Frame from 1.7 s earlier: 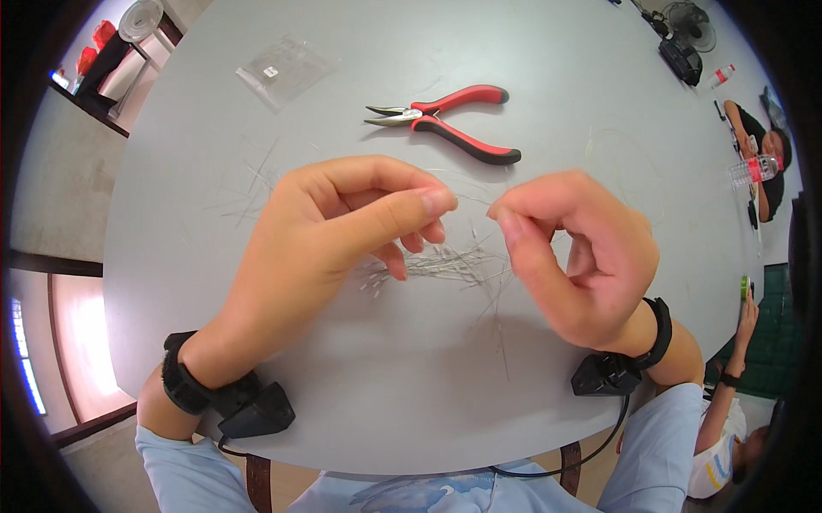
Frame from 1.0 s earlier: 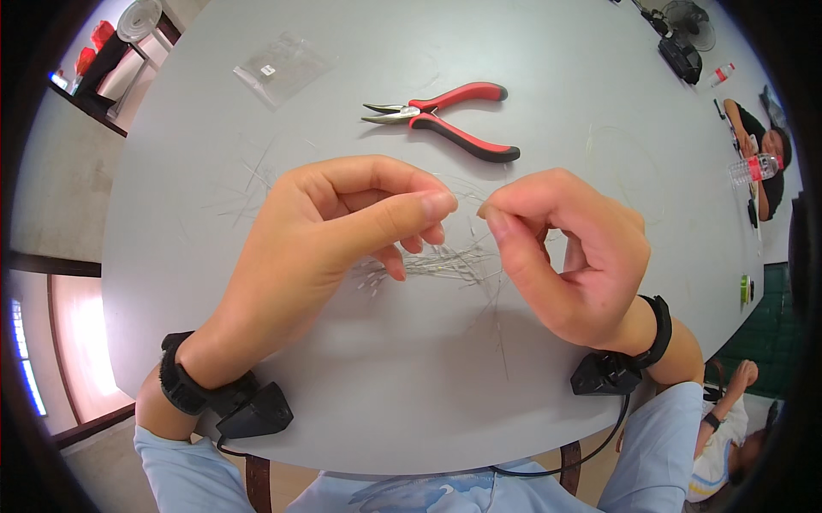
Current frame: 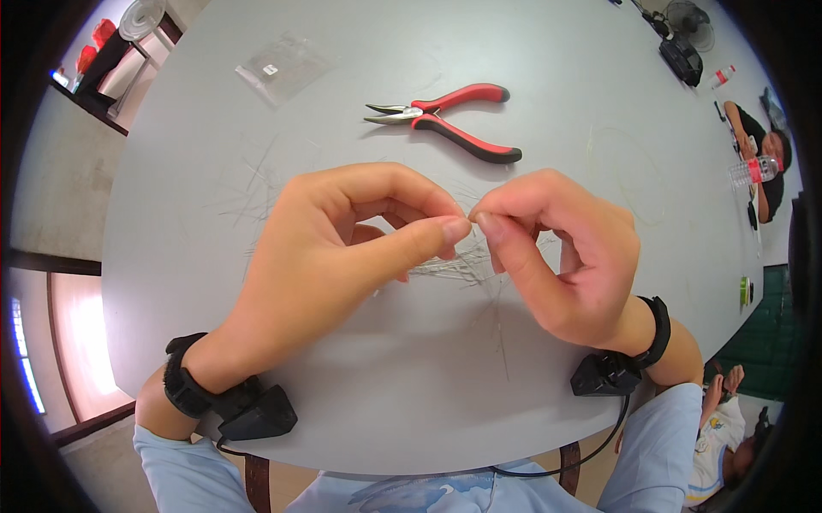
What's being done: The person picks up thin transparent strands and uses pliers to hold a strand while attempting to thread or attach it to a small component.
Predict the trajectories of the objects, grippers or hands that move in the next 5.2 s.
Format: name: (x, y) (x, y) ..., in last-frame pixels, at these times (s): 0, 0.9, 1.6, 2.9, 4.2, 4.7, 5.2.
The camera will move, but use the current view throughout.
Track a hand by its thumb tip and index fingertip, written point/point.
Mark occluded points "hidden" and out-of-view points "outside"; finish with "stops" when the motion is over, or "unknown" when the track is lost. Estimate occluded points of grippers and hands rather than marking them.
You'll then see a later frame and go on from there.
thin transparent strand: (471, 222) (475, 197) (471, 198) (482, 231) stops
left hand: (451, 230)/(448, 224) (436, 194)/(441, 205) (439, 203)/(440, 210) (452, 240)/(457, 220) (449, 233)/(457, 214) (444, 229)/(456, 212) (443, 231)/(454, 215)
right hand: (501, 221)/(502, 228) (504, 218)/(510, 231) (501, 221)/(502, 228) (509, 235)/(495, 224) (510, 232)/(496, 219) stops

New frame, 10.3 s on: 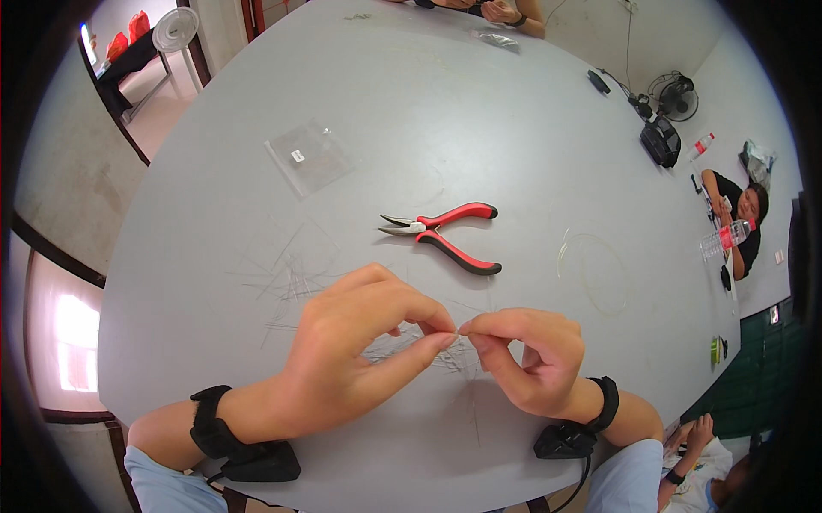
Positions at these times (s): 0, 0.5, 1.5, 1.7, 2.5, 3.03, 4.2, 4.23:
red and black bent-nose pliers: (432, 230) (432, 230) (432, 230) (432, 230) (432, 230) (433, 226) (490, 285) (489, 286)
thin transparent strand: (457, 333) (454, 337) (447, 340) (448, 340) (449, 315) (427, 280) (433, 286) (433, 286)
left hand: (436, 339)/(443, 328) (435, 341)/(438, 331) (425, 343)/(435, 337) (422, 336)/(432, 328) (426, 320)/(432, 316) (412, 279)/(418, 290) (427, 297)/(433, 313) (427, 297)/(433, 313)
right hand: (481, 337)/(469, 331) (469, 339)/(462, 332) (464, 342)/(455, 343) (468, 332)/(458, 339) (462, 316)/(451, 323) (458, 247)/(466, 237) (517, 292)/(539, 297) (516, 292)/(539, 298)

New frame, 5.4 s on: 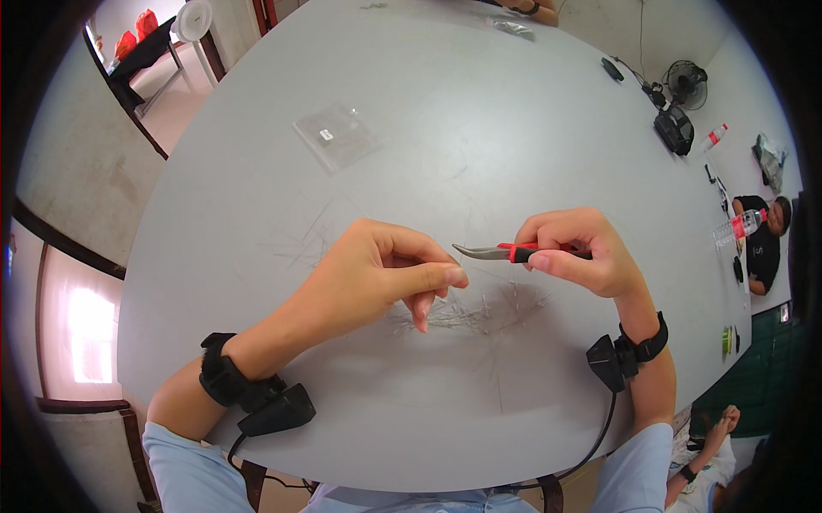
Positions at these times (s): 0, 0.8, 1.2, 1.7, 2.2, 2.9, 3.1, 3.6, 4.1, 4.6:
red and black bent-nose pliers: (516, 253) (511, 236) (549, 182) (419, 189) (464, 200) stops
thin transparent strand: (459, 259) (450, 242) (478, 212) (471, 314) (464, 287) (460, 252) (464, 248) (525, 205) hidden hidden
left hand: (454, 273)/(457, 287) (444, 263)/(441, 282) (448, 281)/(446, 297) (467, 313)/(459, 325) (458, 279)/(456, 300) (445, 255)/(438, 279) (447, 257)/(442, 279) (446, 269)/(436, 304) (456, 424)/(457, 436) (478, 356)/(474, 378)
right hand: (534, 262)/(565, 268) (530, 243)/(549, 260) (562, 186)/(561, 211) (432, 199)/(460, 216) (472, 221)/(491, 222) (493, 250)/(488, 249) (499, 236)/(493, 238) (544, 196)/(546, 212) (528, 76)/(517, 77) (600, 190)/(595, 185)

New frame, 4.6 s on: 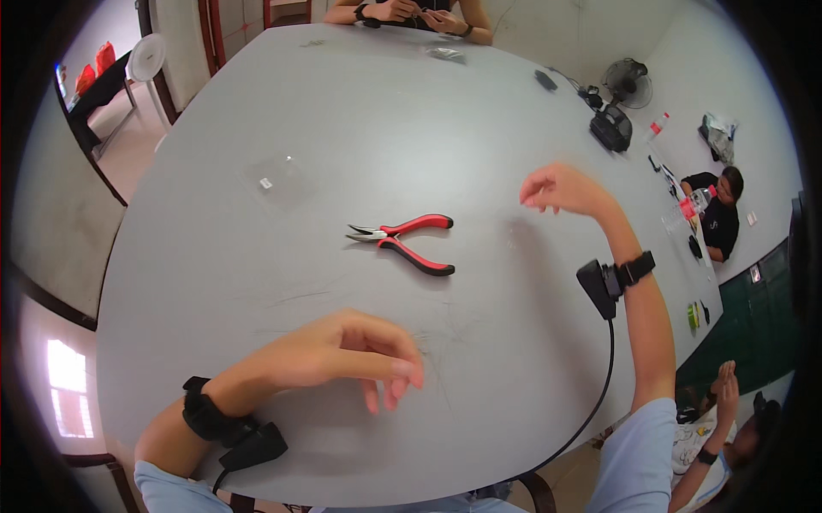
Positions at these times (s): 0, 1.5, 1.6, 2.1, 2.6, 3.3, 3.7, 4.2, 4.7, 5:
looped transparent strand: hidden (515, 247) (517, 246) (521, 243) (519, 249) (443, 308) (407, 296) (428, 272) (504, 240) (513, 229)
left hand: (413, 373)/(416, 393) (410, 345)/(415, 366) (410, 342)/(415, 363) (405, 335)/(413, 356) (406, 336)/(414, 356) (416, 311)/(430, 312) (386, 284)/(395, 291) (371, 265)/(369, 281) (374, 273)/(368, 291) (374, 273)/(370, 288)
right hand: (531, 202)/(526, 198) (529, 257)/(531, 257) (531, 255)/(534, 255) (535, 255)/(539, 255) (532, 262)/(533, 261) (455, 313)/(451, 314) (430, 302)/(423, 294) (471, 245)/(470, 241) (510, 215)/(514, 217) (554, 193)/(554, 197)

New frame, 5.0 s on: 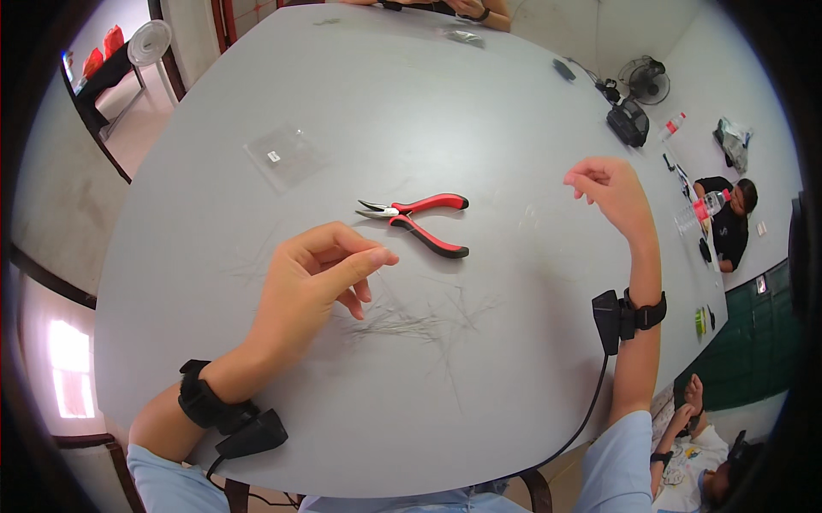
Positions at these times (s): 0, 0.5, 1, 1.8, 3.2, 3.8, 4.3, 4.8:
looped transparent strand: (529, 212) (531, 217) (439, 288) (430, 309) (440, 299) stops
left hand: (380, 249)/(375, 266) (375, 245)/(367, 261) (416, 306)/(420, 309) (428, 320)/(427, 329) (436, 331)/(436, 344) stops
right hand: (572, 179)/(572, 184) (586, 165)/(583, 170) (449, 257)/(450, 281) (435, 289)/(421, 298) (456, 247)/(437, 267) (460, 240)/(440, 258) stops

